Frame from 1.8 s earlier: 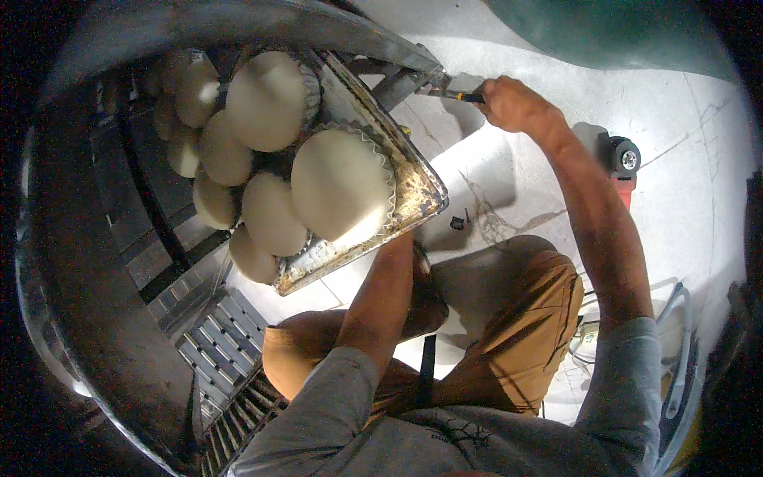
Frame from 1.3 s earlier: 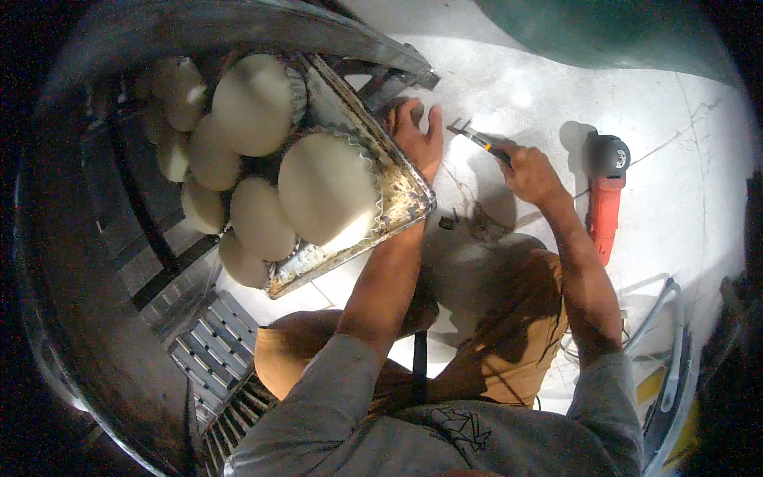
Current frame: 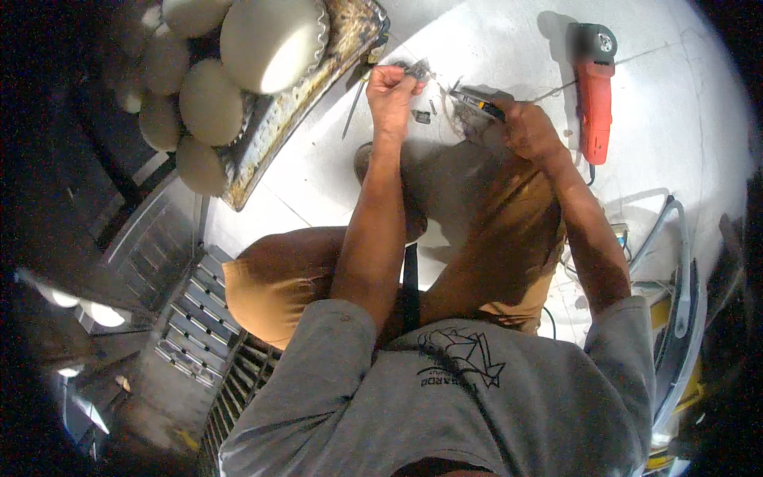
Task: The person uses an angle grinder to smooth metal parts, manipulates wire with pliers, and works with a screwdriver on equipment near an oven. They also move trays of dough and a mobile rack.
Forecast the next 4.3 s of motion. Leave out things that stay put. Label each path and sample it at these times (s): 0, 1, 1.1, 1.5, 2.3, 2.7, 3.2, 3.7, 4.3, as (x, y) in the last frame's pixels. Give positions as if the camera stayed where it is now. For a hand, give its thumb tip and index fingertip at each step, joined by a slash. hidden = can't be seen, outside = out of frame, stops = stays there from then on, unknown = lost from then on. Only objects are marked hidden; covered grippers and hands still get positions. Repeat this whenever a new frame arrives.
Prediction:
black and yellow pliers: (483, 105) (497, 120) (502, 118) (506, 114) (515, 99) (497, 119) hidden hidden hidden
small dark metal piece: (422, 117) (436, 111) (437, 108) hidden hidden hidden hidden hidden (229, 164)
small gray metal piece: (417, 73) (444, 102) hidden hidden hidden hidden hidden hidden (231, 156)
left hand: (413, 78)/(404, 72) (449, 110)/(436, 100) (449, 109)/(438, 101) (434, 105)/(433, 96) (352, 190)/(343, 179) (287, 173)/(283, 172) (236, 148)/(234, 149) (231, 157)/(220, 164) (300, 88)/(279, 78)
right hand: (503, 121)/(494, 101) (518, 146)/(517, 114) (517, 144)/(518, 112) (515, 139)/(513, 111) (519, 119)/(519, 99) (505, 136)/(490, 107) (468, 158)/(466, 129) (444, 158)/(438, 132) (479, 135)/(476, 115)

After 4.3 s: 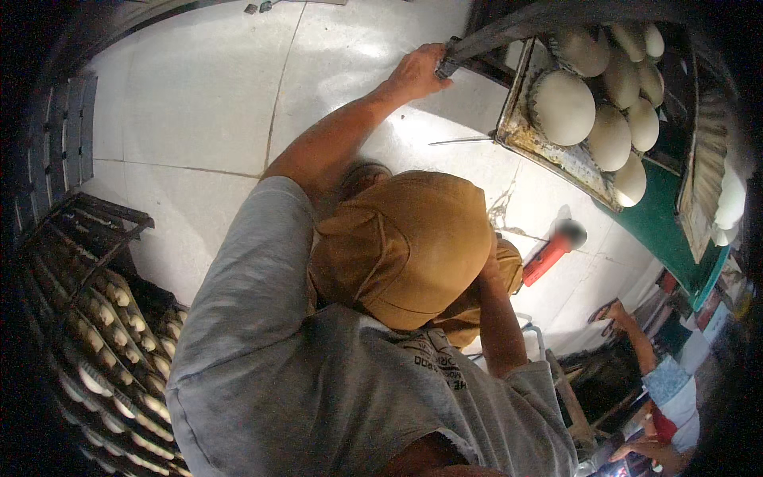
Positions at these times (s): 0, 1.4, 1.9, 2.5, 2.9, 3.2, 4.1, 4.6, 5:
red angle grinder: (551, 253) (551, 253) (551, 253) (551, 253) (551, 253) (551, 253) (541, 247) (535, 293) (492, 272)
left hand: (445, 79)/(446, 54) (465, 78)/(459, 60) (455, 90)/(464, 69) (452, 88)/(462, 69) (458, 109)/(451, 82) (457, 107)/(452, 93) (330, 191)/(328, 176) (503, 350)/(505, 316) (471, 331)/(472, 286)
right hand: (466, 224)/(473, 211) (455, 216)/(468, 198) (443, 217)/(457, 199) (440, 219)/(455, 204) (440, 217)/(455, 202) (439, 216)/(454, 201) (534, 247)/(531, 245) (536, 298)/(522, 293) (495, 282)/(478, 271)

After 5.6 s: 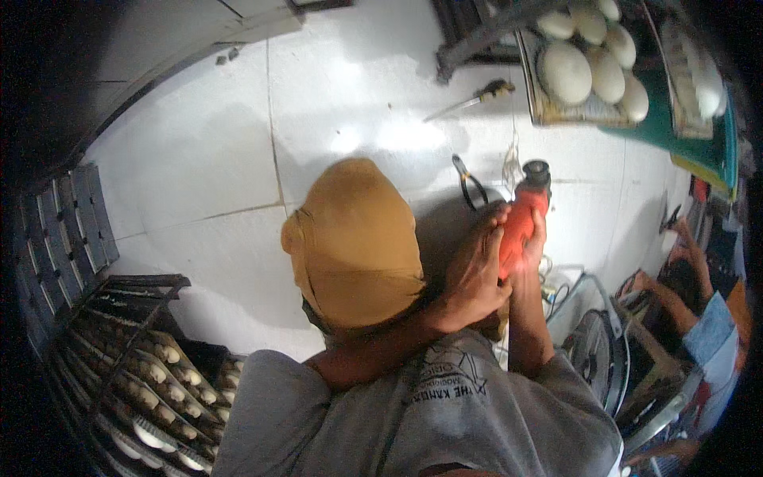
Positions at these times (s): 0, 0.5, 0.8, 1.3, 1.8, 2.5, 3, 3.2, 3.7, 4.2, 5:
red angle grinder: (521, 221) (565, 258) (553, 260) (531, 232) (527, 178) (502, 152) (485, 128) stops
black and yellow screwdriver: (476, 100) (476, 100) (476, 100) (476, 100) (467, 103) (499, 89) stops
left hand: (510, 270)/(506, 217) (524, 284)/(525, 243) (514, 276)/(510, 249) (502, 263)/(493, 228) (436, 128)/(419, 113) (429, 137)/(424, 140) (472, 147)/(461, 140) (469, 145)/(462, 140) (474, 142)/(457, 135) (482, 141)/(462, 134) (479, 147)/(455, 141)
right hand: (537, 207)/(516, 198) (567, 209)/(546, 191) (551, 214)/(525, 199) (519, 185)/(494, 178) (517, 150)/(501, 148) (486, 130)/(474, 135) (468, 117)/(458, 124) stops

